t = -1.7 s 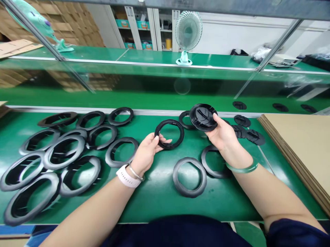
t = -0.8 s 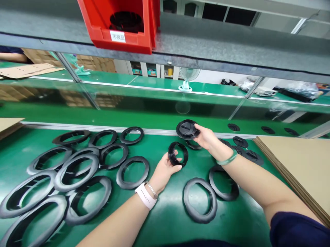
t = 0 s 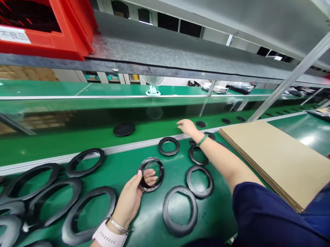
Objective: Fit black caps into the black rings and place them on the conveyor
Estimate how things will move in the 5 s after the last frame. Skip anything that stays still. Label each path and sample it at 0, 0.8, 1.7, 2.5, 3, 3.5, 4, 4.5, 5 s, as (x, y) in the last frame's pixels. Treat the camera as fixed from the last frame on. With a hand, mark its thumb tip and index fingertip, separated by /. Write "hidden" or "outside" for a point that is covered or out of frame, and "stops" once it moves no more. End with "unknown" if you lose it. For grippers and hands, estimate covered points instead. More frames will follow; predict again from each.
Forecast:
black ring: (151, 174) (159, 178) (163, 174) (167, 175) (167, 176) (167, 177) (166, 179) (167, 181) (164, 182)
black ribbed cap: hidden (208, 135) (164, 174) (167, 176) (166, 177) (167, 178) (166, 180) (167, 182) (164, 183)
left hand: (143, 169)/(151, 170) (157, 181)/(152, 163) (165, 191)/(157, 179) (167, 193)/(157, 179) (167, 194)/(158, 181) (167, 195)/(158, 183) (168, 194)/(159, 180) (167, 192)/(162, 177) (162, 184)/(157, 181)
right hand: (177, 126)/(177, 126) (208, 133)/(208, 133) (166, 175)/(167, 177) (167, 180)/(168, 182) (166, 181)/(166, 180) (167, 182)/(164, 179) (167, 174)/(163, 170) (167, 168)/(169, 166) (163, 186)/(164, 172)

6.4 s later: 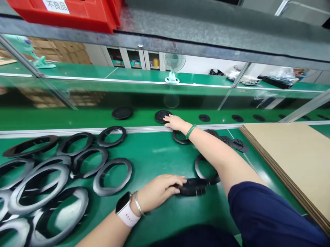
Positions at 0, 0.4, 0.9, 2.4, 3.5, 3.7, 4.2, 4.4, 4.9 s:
black ring: (163, 117) (146, 118) stops
black ring: (192, 186) (175, 166) (176, 166) (175, 165) (177, 166) (177, 165) (179, 166) (179, 167) (176, 168)
black ribbed cap: (163, 117) (146, 118) stops
black ribbed cap: hidden (212, 133) (208, 129) (179, 165) (179, 165) (179, 165) (180, 166) (180, 167) (177, 168)
left hand: (179, 186)/(182, 189) (177, 175)/(171, 166) (177, 180)/(171, 167) (178, 180)/(170, 163) (177, 181)/(170, 168) (178, 181)/(170, 167) (182, 183)/(172, 158) (179, 178)/(172, 159) (174, 168)/(170, 161)
right hand: (166, 122)/(162, 117) (211, 129)/(209, 127) (210, 129)/(210, 129) (181, 167)/(179, 168) (180, 167)/(174, 159) (179, 165)/(174, 160) (183, 156)/(182, 154) (181, 158)/(183, 155) (177, 169)/(178, 157)

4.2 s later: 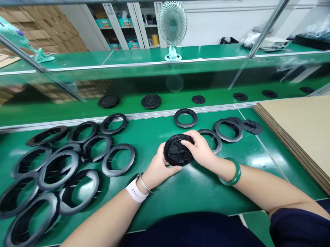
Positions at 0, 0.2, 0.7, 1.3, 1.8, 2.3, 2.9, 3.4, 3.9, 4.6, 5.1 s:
black ring: (179, 150) (178, 152) (175, 153) (223, 113) (180, 109) (158, 96) (163, 101) stops
black ring: (186, 118) (186, 118) (186, 118) (183, 117) (173, 146) (173, 148) (174, 149) (173, 150) (173, 149) (174, 151) (175, 148)
black ribbed cap: (179, 151) (178, 152) (175, 153) (223, 112) (180, 109) (158, 95) (163, 100) stops
black ribbed cap: (199, 99) (199, 99) (199, 99) (199, 99) hidden hidden (187, 101) (176, 147) stops
left hand: (182, 166)/(172, 143) (180, 162)/(172, 144) (174, 153)/(171, 146) (186, 136)/(192, 124) (170, 152)/(171, 151) (172, 160)/(171, 152) (174, 161)/(168, 151) (177, 166)/(172, 153) (177, 164)/(169, 147) stops
right hand: (183, 141)/(183, 139) (182, 142)/(184, 140) (178, 154)/(179, 142) (215, 107)/(210, 108) (194, 108)/(192, 106) (180, 103)/(176, 99) (188, 99)/(188, 99) (180, 147)/(178, 148) (179, 152)/(177, 154) (180, 150)/(171, 145) (182, 141)/(179, 134)

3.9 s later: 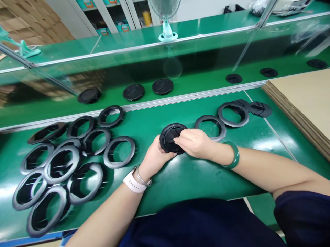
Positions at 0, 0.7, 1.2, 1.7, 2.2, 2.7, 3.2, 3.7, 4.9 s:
black ring: (173, 139) (174, 140) (175, 137) (176, 142) (173, 143) (211, 88) (199, 95) (183, 83) (176, 84)
black ring: (210, 129) (210, 129) (210, 129) (210, 129) (210, 129) (210, 129) (192, 144) (182, 140) (182, 136)
black ribbed cap: (174, 139) (174, 140) (175, 138) (176, 143) (173, 143) (209, 89) (197, 96) (184, 82) (176, 83)
black ribbed cap: (234, 78) (234, 78) (234, 78) (234, 78) (234, 78) (234, 78) (234, 78) (234, 78) (184, 130)
left hand: (178, 153)/(169, 137) (179, 154)/(170, 138) (179, 152)/(168, 136) (181, 154)/(171, 137) (172, 143)/(167, 136) (201, 154)/(203, 137) (190, 156)/(190, 150) (182, 150)/(181, 143) (183, 150)/(177, 137)
right hand: (179, 141)/(177, 143) (180, 139)/(171, 134) (182, 129)/(178, 122) (179, 132)/(181, 130) (174, 145)/(175, 132) (213, 87)/(213, 85) (206, 92)/(203, 90) (186, 88)/(182, 84) (185, 130)/(184, 132)

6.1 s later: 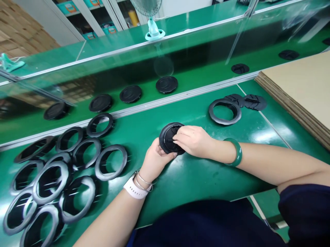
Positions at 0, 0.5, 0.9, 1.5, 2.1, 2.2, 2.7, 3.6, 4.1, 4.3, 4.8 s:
black ring: (173, 139) (174, 139) (173, 137) (168, 143) (169, 142) (170, 143) (184, 67) (179, 80) stops
black ring: (225, 112) (225, 112) (225, 112) (225, 112) (225, 112) (225, 112) (225, 112) (189, 158) (182, 152) (180, 141) (174, 140)
black ribbed cap: (173, 139) (174, 139) (173, 138) (167, 144) (169, 143) (169, 143) (184, 67) (179, 79) stops
black ribbed cap: (235, 101) (235, 101) (235, 101) (235, 101) (235, 101) (235, 101) (235, 101) (235, 101) (219, 102) (190, 122) (166, 141)
left hand: (178, 154)/(169, 139) (180, 154)/(169, 145) (177, 153)/(166, 138) (171, 145)/(167, 137) (167, 141)/(164, 137) (168, 142)/(164, 138) (166, 142)/(164, 133) (176, 148)/(178, 152) (169, 149)/(174, 146) (176, 154)/(171, 147) (176, 154)/(168, 142)
right hand: (176, 140)/(175, 141) (178, 139)/(171, 134) (177, 129)/(175, 122) (173, 133)/(176, 131) (170, 145)/(172, 130) (170, 146)/(173, 132) (187, 82)/(185, 70) (222, 101)/(221, 96) (219, 99)/(220, 101) (197, 118)/(197, 120) (176, 142)/(176, 144)

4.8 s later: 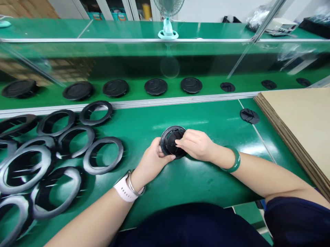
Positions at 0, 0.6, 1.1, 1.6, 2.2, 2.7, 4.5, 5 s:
black ring: (174, 142) (176, 143) (176, 144) (176, 144) (177, 144) (173, 146) (193, 81) (193, 81)
black ring: (103, 155) (103, 155) (103, 155) (103, 155) (103, 155) (103, 155) (103, 156) (170, 152)
black ribbed cap: (174, 142) (176, 144) (176, 145) (176, 144) (177, 145) (174, 147) (193, 80) (193, 80)
black ribbed cap: (227, 86) (227, 86) (227, 86) (227, 86) (227, 86) (227, 86) (219, 89) (187, 119)
left hand: (177, 156)/(169, 143) (176, 159)/(171, 144) (175, 159)/(170, 145) (176, 158)/(170, 145) (179, 162)/(171, 140) (172, 147)/(167, 141) (132, 149)/(129, 140) (161, 143)/(163, 137)
right hand: (179, 144)/(179, 146) (181, 148)/(178, 149) (180, 147)/(178, 148) (179, 145)/(172, 139) (180, 134)/(180, 133) (174, 150)/(175, 135) (221, 86)/(221, 86) (187, 117)/(186, 118)

